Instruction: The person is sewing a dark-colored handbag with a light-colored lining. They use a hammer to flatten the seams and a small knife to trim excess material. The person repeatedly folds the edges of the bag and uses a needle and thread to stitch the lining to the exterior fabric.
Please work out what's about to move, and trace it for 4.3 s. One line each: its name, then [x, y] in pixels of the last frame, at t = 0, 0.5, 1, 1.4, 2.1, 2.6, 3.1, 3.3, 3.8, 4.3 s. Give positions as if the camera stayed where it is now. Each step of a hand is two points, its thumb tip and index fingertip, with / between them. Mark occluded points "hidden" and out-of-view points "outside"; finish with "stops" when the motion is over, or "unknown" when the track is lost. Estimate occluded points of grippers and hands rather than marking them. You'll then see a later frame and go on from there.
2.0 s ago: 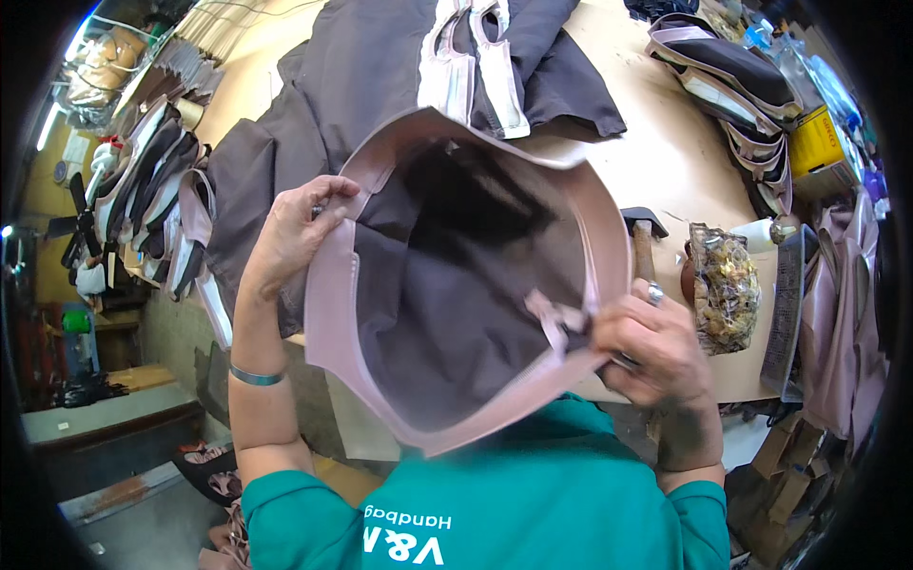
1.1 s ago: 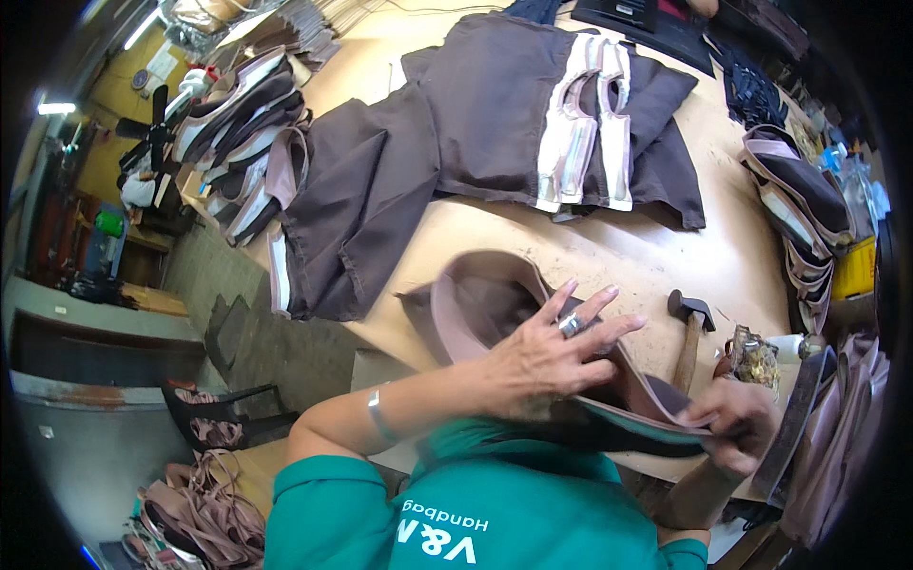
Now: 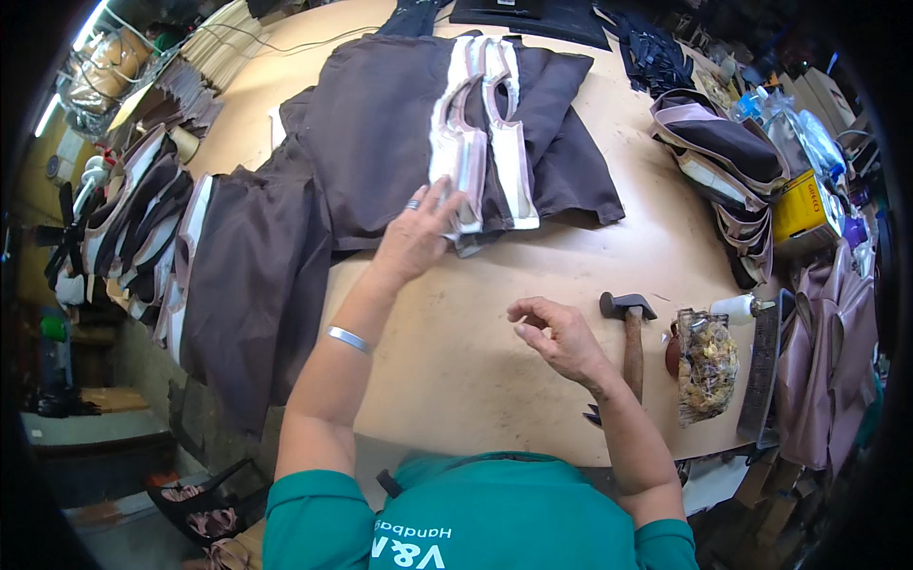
dark bag lining with pink trim: [397, 140] [406, 139] [262, 178] [384, 414] [422, 396] stops
left hand: [453, 242]/[465, 196] [441, 226]/[439, 204] [145, 196]/[178, 163] [422, 375]/[415, 356] [554, 379]/[551, 373] [555, 379]/[555, 382] [562, 379]/[563, 382] [565, 378]/[565, 381] [567, 382]/[563, 386] [566, 390]/[560, 393]
right hand: [519, 328]/[514, 313] [474, 220]/[464, 206] [487, 228]/[473, 214] [500, 285]/[483, 281] [585, 413]/[590, 394] [590, 417]/[593, 407] [586, 387]/[557, 391] [586, 383]/[561, 393] stops

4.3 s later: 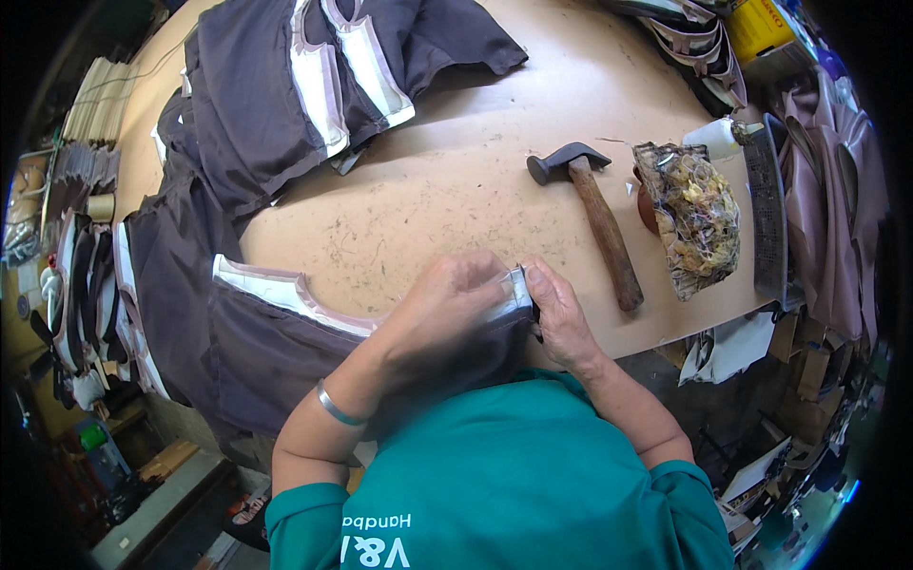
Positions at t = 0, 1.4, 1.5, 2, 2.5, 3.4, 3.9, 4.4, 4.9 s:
dark bag lining with pink trim: [335, 349] [339, 351] [341, 351] [367, 349] [398, 320] [322, 293] stops
black thread snips: [534, 311] [555, 284] [558, 318] [547, 296] [568, 242] [569, 251] stops
left hand: [508, 287]/[505, 293] [489, 294]/[482, 280] [470, 293]/[463, 280] [369, 246]/[370, 250] [401, 321]/[373, 268] [442, 391]/[433, 348] [464, 380]/[445, 332] [449, 369]/[428, 356] [440, 334]/[436, 348]
right hand: [532, 264]/[515, 291] [541, 292]/[551, 283] [555, 317]/[565, 301] [533, 305]/[534, 276] [550, 287]/[536, 267] [460, 355]/[444, 311] [456, 357]/[438, 308] [449, 315]/[444, 304] [460, 315]/[449, 303]

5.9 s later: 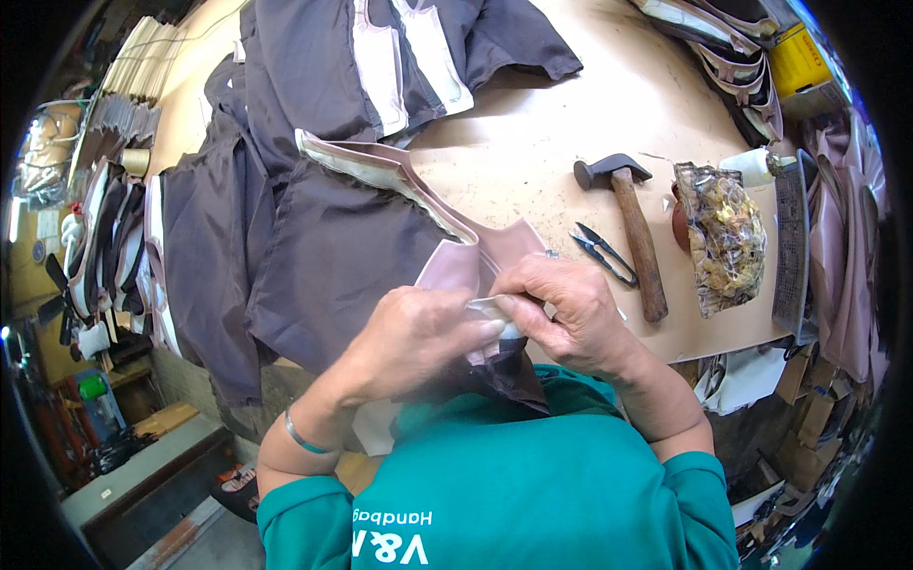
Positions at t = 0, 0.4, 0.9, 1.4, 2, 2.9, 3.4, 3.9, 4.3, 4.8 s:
dark bag lining with pink trim: [385, 264] [384, 264] [388, 267] [390, 269] [390, 271] [396, 268] [207, 280] [367, 264] [372, 262] [373, 244]
wooden-handled hammer: [635, 231] [635, 231] [635, 231] [635, 231] [635, 231] [635, 231] [635, 231] [635, 231] [637, 216] [573, 285]
left hand: [488, 334]/[475, 328] [458, 333]/[456, 318] [464, 350]/[471, 338] [466, 359]/[475, 349] [475, 344]/[472, 339] [460, 381]/[461, 362] [108, 274]/[73, 252] [500, 287]/[501, 251] [504, 269]/[510, 234] [503, 267]/[514, 215]
right hand: [505, 305]/[499, 294] [504, 329]/[498, 308] [512, 338]/[507, 323] [500, 338]/[505, 329] [503, 342]/[509, 331] [516, 391]/[528, 387] [322, 109]/[312, 98] [576, 245]/[570, 218] [620, 233]/[633, 194] [567, 290]/[562, 246]

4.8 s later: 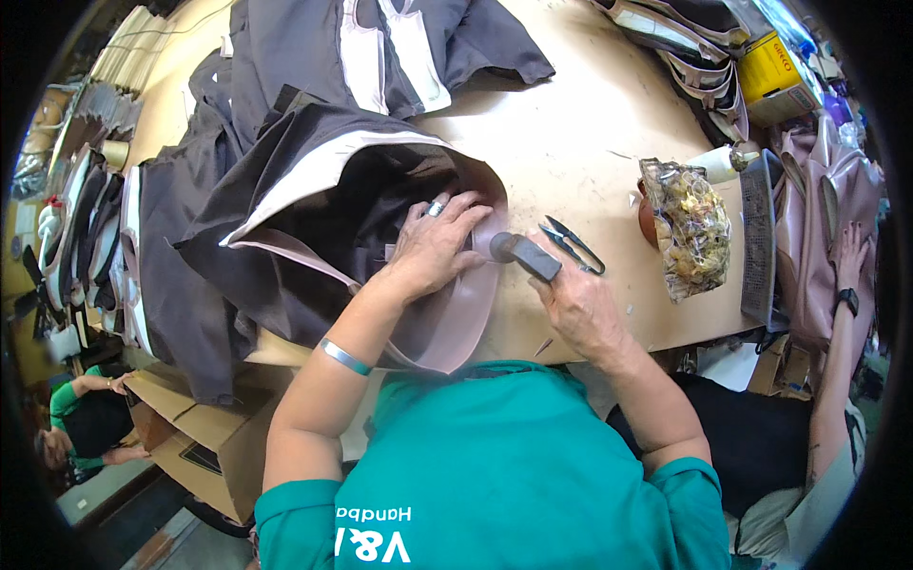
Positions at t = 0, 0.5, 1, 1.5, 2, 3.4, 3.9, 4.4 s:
dark bag lining with pink trim: [349, 235] [350, 234] [325, 242] [310, 271] [207, 242] [368, 262] [377, 267] [380, 260]
black thread snips: [573, 245] [573, 245] [573, 245] [573, 245] [573, 245] [556, 259] [568, 288] [563, 278]
wooden-handled hammer: [545, 274] [542, 276] [590, 227] [587, 188] stops
left hand: [476, 261]/[488, 210] [464, 228]/[484, 199] [394, 199]/[398, 190] [263, 168]/[278, 158] [106, 278]/[98, 222] [490, 260]/[499, 248] [506, 264]/[507, 254] [513, 258]/[511, 264]
right hand: [539, 280]/[534, 237] [528, 286]/[519, 240] [572, 192]/[572, 194] [400, 267]/[408, 200] [351, 299]/[289, 268] [564, 268]/[562, 253] [576, 250]/[534, 260] [556, 248]/[526, 275]

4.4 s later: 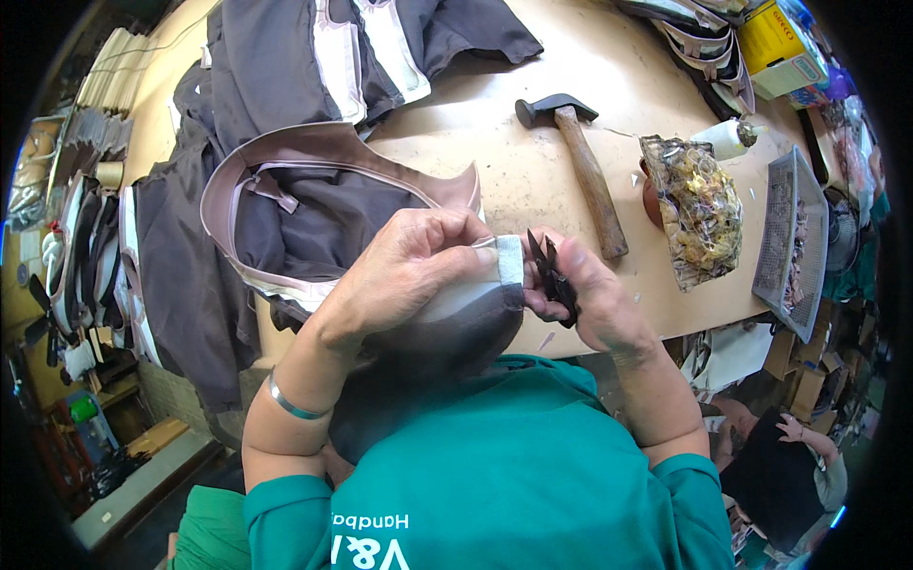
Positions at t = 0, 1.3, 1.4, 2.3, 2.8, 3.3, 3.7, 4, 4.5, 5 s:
dark bag lining with pink trim: [357, 271] [361, 273] [361, 274] [360, 273] [345, 259] [338, 259] [332, 264] [322, 269] [334, 274] [337, 282]
black thread snips: [553, 278] [545, 298] [545, 298] [549, 297] [572, 236] stops
left hand: [497, 259]/[498, 263] [493, 264]/[497, 260] [494, 261]/[497, 257] [493, 266]/[489, 250] [408, 288]/[415, 271] [419, 327]/[411, 284] [414, 312]/[401, 289] [397, 324]/[393, 309] [397, 277]/[389, 302] [420, 323]/[380, 327]
right hand: [544, 245]/[516, 274] [528, 254]/[525, 283] [527, 254]/[525, 285] [532, 276]/[537, 286] [484, 310]/[484, 288] [442, 328]/[442, 302] [435, 311]/[425, 278] [421, 289]/[413, 264] [428, 278]/[424, 269] [430, 296]/[430, 286]

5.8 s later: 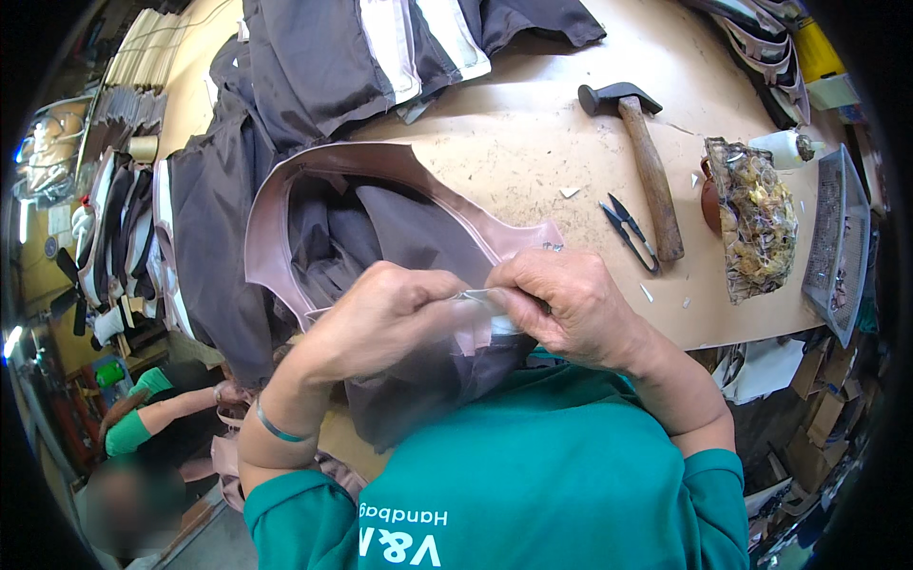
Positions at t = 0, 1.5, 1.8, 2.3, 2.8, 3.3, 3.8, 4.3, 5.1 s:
left hand: [467, 309]/[464, 309] [458, 340]/[477, 325] [474, 345]/[482, 329] [469, 331]/[478, 326] [462, 324]/[468, 323] [477, 322]/[476, 326] [474, 333]/[472, 335] [485, 336]/[485, 332] [497, 312]/[490, 312]
right hand: [498, 297]/[498, 286] [523, 307]/[504, 304] [499, 325]/[502, 320] [505, 328]/[507, 316] [529, 332]/[510, 319] [520, 332]/[513, 320] [531, 326]/[523, 324] [522, 327]/[511, 308] [535, 299]/[533, 285]

